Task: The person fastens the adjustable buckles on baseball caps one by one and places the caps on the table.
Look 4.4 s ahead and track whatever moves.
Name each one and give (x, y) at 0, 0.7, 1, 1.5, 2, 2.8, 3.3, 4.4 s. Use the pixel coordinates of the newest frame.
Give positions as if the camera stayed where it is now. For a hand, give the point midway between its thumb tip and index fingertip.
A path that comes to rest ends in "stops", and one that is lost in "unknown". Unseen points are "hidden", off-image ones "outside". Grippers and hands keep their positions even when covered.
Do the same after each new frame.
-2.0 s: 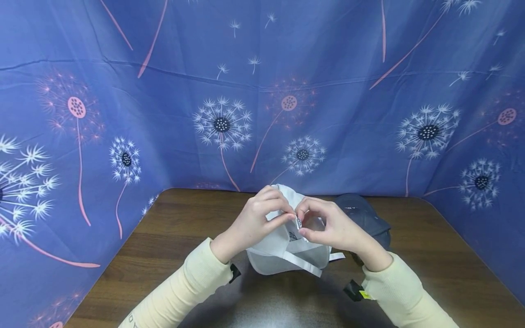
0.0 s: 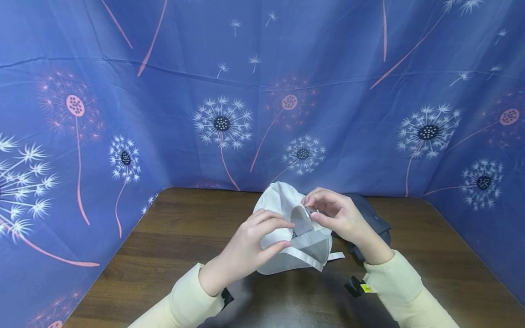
left hand: (298, 238) (306, 282) (313, 280) (321, 271) (321, 262) (321, 277) (316, 276) (295, 235)

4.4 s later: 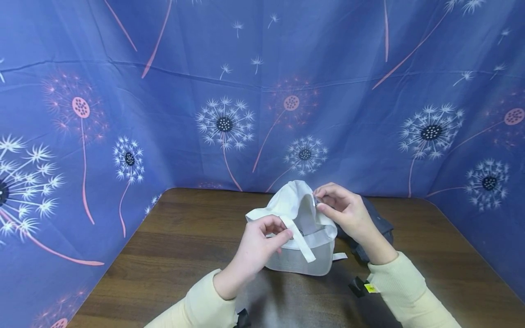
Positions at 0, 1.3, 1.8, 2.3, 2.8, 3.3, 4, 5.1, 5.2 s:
left hand: (296, 234) (283, 191) (284, 184) (285, 184) (284, 185) (297, 191) (300, 192) (303, 196) (303, 196)
right hand: (323, 204) (320, 200) (317, 201) (316, 199) (314, 199) (311, 200) stops

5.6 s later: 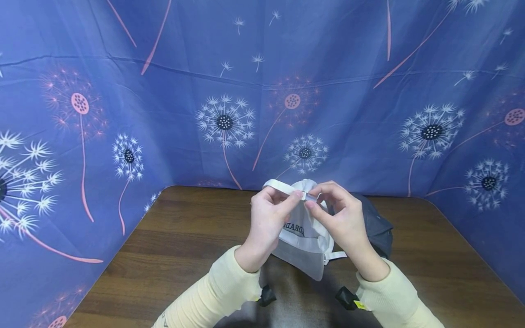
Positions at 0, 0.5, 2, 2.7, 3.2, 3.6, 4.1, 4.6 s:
white baseball cap with Colorado lettering: (299, 228) (298, 227) (294, 223) (293, 222) (293, 221) (294, 221) (292, 218) (299, 221)
left hand: (305, 194) (303, 192) (304, 193) (305, 194) (301, 195) (308, 197) (316, 214) (308, 206)

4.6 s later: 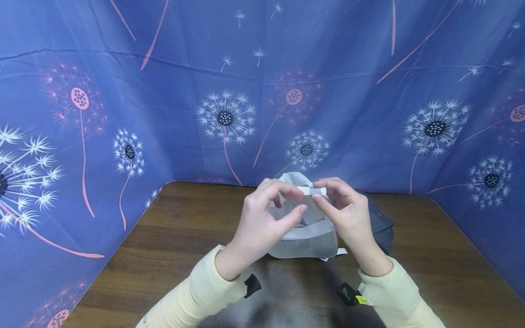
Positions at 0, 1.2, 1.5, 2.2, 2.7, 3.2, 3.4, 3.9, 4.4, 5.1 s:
right hand: (319, 192) (315, 198) (314, 198) (324, 200) (322, 202) (330, 201) (334, 199) (341, 199) (345, 200) (326, 205)

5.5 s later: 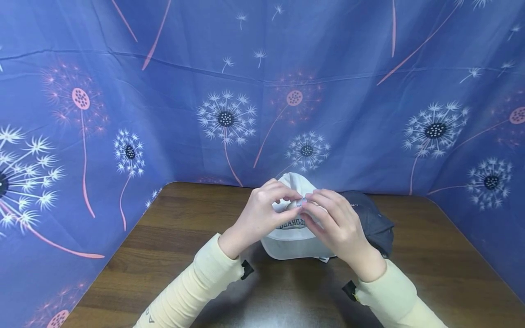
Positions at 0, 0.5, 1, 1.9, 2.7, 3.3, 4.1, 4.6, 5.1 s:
white baseball cap with Colorado lettering: (295, 220) (298, 220) (300, 220) (298, 219) (295, 220) (293, 221) (290, 218) (286, 214) (276, 215)
left hand: (306, 205) (310, 212) (312, 218) (294, 207) (285, 199) (288, 207) (282, 201) (274, 189) (263, 183)
right hand: (309, 209) (311, 212) (312, 218) (314, 225) (321, 243) (317, 253) (317, 255) (309, 260) (298, 257)

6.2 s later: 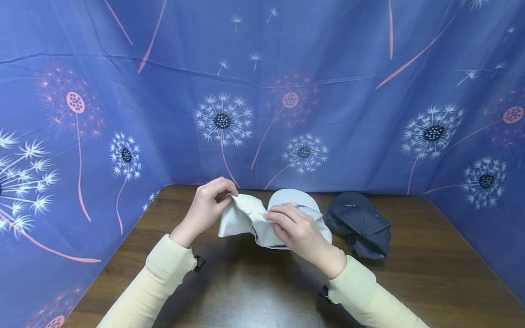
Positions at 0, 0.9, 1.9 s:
white baseball cap with Colorado lettering: (253, 220) (233, 229) (233, 217)
left hand: (237, 196) (217, 213) (214, 220)
right hand: (273, 220) (248, 234) (245, 235)

